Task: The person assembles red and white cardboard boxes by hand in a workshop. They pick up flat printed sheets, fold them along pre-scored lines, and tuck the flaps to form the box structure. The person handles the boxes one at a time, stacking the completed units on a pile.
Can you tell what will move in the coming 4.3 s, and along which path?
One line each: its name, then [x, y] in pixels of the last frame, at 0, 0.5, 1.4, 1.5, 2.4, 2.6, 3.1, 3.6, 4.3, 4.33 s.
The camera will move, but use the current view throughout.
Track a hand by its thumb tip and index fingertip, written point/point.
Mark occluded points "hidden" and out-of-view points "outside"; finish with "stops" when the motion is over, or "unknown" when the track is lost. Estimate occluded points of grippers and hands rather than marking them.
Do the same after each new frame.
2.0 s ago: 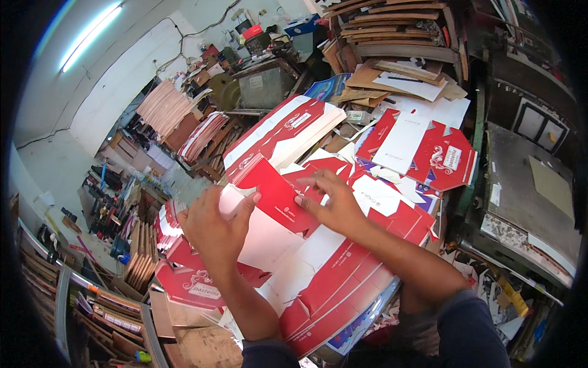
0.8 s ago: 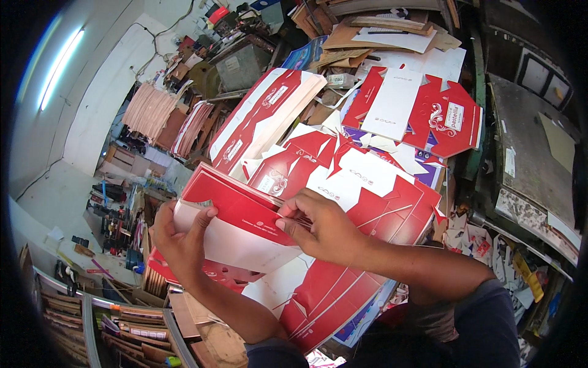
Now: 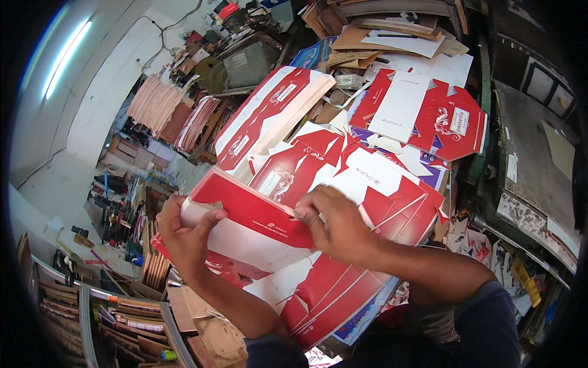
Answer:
stack of red and white box blanks: [241, 236] [225, 249] [234, 256] [241, 253] [265, 247] [275, 242] [282, 247] [283, 253] [268, 266] [268, 266]
left hand: [224, 210]/[197, 205] [174, 221]/[160, 227] [247, 213]/[203, 216] [271, 219]/[219, 206] [285, 208]/[219, 194] [281, 200]/[220, 199] [274, 213]/[229, 209] [256, 223]/[217, 224] [241, 239]/[203, 235] [241, 240]/[203, 235]
right hand: [302, 204]/[306, 202] [331, 179]/[329, 181] [461, 311]/[477, 233] [383, 277]/[400, 185] [311, 233]/[306, 219] [322, 229]/[315, 223] [322, 240]/[315, 237] [314, 246]/[308, 245] [305, 261]/[301, 262] [304, 260]/[302, 261]

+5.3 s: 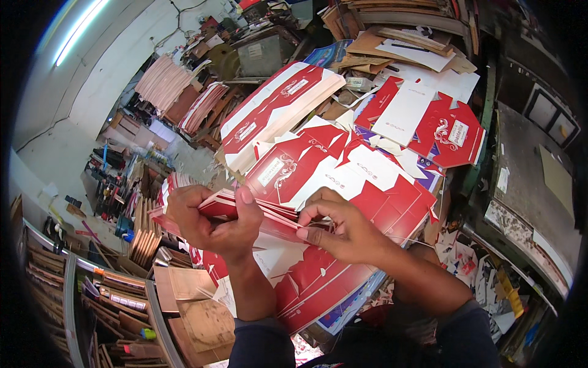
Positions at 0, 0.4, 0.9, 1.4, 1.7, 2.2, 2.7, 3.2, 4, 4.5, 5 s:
stack of red and white box blanks: [262, 221] [267, 217] [272, 216] [274, 228] [256, 217] [211, 231] [199, 222] [259, 216] [253, 210] [254, 210] [240, 208]
left hand: [243, 184]/[211, 194] [248, 185]/[215, 193] [253, 177]/[222, 190] [253, 187]/[218, 195] [231, 178]/[200, 192] [133, 202]/[135, 211] [136, 161]/[130, 181] [267, 189]/[205, 133] [210, 219]/[181, 219] [208, 219]/[182, 219] [199, 217]/[175, 225]
right hand: [301, 233]/[303, 223] [303, 230]/[304, 227] [305, 232]/[310, 225] [306, 239]/[305, 242] [349, 215]/[343, 217] [350, 208]/[354, 201] [270, 224]/[270, 202] [313, 205]/[317, 190] [339, 163]/[335, 167] [335, 185]/[330, 171] [358, 171]/[361, 165]

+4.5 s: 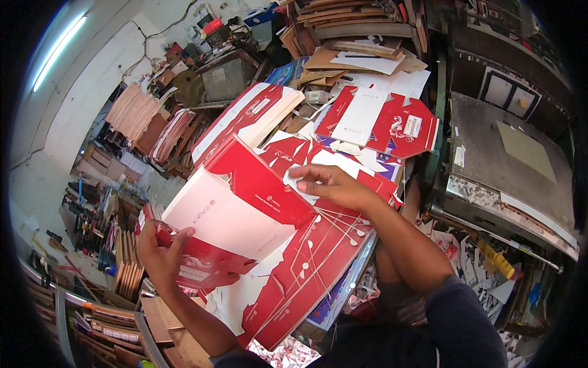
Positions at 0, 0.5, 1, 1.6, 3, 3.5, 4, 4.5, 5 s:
stack of red and white box blanks: [231, 217] [219, 217] [170, 193] [188, 206] [165, 224] [147, 207] [195, 231] [194, 268] [186, 260]
thin cardboard trim strips: hidden hidden hidden hidden [173, 45] [272, 11] hidden hidden hidden
left hand: [191, 229]/[167, 232] [182, 229]/[161, 239] [134, 243]/[142, 254] [187, 243]/[165, 236] [159, 130]/[140, 131] [62, 180]/[74, 183] [146, 252]/[156, 245] [161, 260]/[159, 249] [159, 257]/[158, 241]
right hand: [301, 186]/[296, 175] [322, 173]/[324, 168] [227, 197]/[240, 160] [231, 178]/[233, 158] [177, 50]/[171, 64] [281, 26]/[285, 39] [243, 316]/[207, 283] [149, 267]/[151, 255] [149, 257]/[149, 261]

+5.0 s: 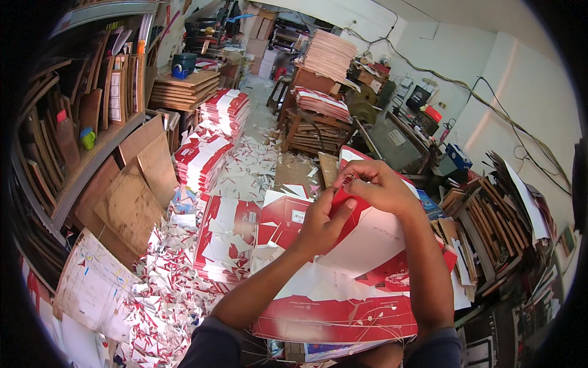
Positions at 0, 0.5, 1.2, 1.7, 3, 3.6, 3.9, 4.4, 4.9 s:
stack of red and white box blanks: [372, 239] [370, 239] [376, 240] [360, 240] [379, 262] [369, 265] [367, 265] [371, 264] [366, 265]
left hand: [353, 202]/[349, 186] [353, 200]/[350, 197] [360, 196]/[355, 188] [346, 178]/[339, 183] [355, 215]/[346, 194] [346, 230]/[336, 208] [352, 226]/[336, 209] [347, 238]/[331, 212] [351, 233]/[321, 209]
right hand: [350, 189]/[337, 185] [348, 184]/[350, 189] [367, 157]/[363, 178] [391, 189]/[385, 208] [388, 226]/[392, 218] [384, 226]/[381, 230] [389, 239]/[392, 223] [389, 247]/[390, 230] [385, 239]/[388, 225]

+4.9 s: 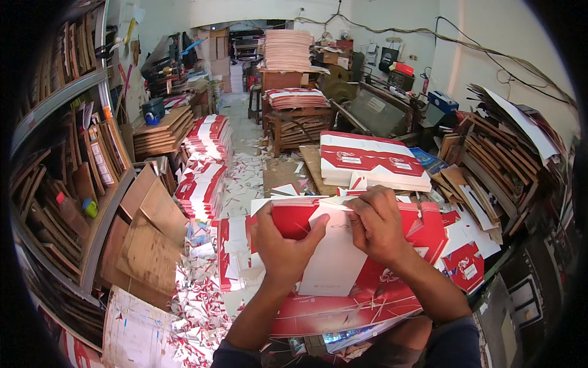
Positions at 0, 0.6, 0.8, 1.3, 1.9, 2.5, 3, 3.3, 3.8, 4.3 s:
stack of red and white box blanks: [342, 247] [343, 245] [340, 247] [346, 243] [343, 245] [350, 245] [357, 233] [346, 245] [343, 245] [348, 249]
bunch of red and white cardboard offcuts: hidden hidden [308, 205] [324, 212] [322, 214] [453, 154] [312, 191] hidden hidden hidden
left hand: [320, 219]/[280, 204] [303, 213]/[286, 199] [297, 201]/[290, 197] [299, 203]/[289, 188] [301, 206]/[285, 194] [296, 207]/[280, 197] [287, 202]/[268, 196] [294, 207]/[276, 200] [295, 211]/[273, 202] [295, 209]/[277, 199]
right hand: [356, 214]/[350, 201] [327, 216]/[339, 212] [331, 226]/[343, 225] [333, 234]/[347, 213] [334, 220]/[332, 201] [444, 139]/[437, 164] [378, 131]/[360, 140] [300, 189]/[301, 173] [314, 173]/[308, 178] [390, 243]/[388, 168]

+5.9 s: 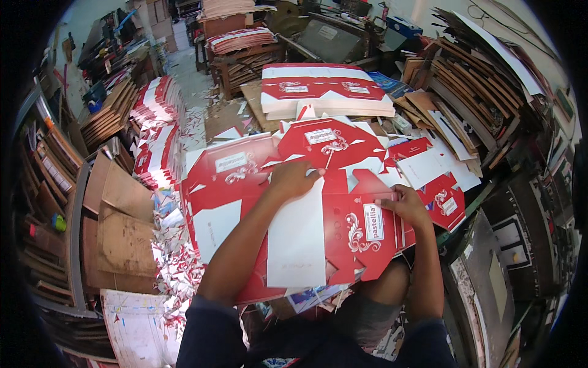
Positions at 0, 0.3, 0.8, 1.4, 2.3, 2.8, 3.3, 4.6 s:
left hand: [322, 172]/[309, 172] [317, 173]/[308, 175] [323, 182]/[317, 165] [328, 185]/[321, 172] [322, 181]/[316, 165] [328, 187]/[319, 179] [318, 173]/[309, 178] [241, 197]/[236, 180]
right hand: [380, 201]/[389, 190] [343, 185]/[341, 168] [342, 183]/[344, 171] [337, 176]/[340, 172] [331, 172]/[335, 178] [331, 173]/[334, 176] [332, 175]/[333, 178] [366, 164]/[366, 161]

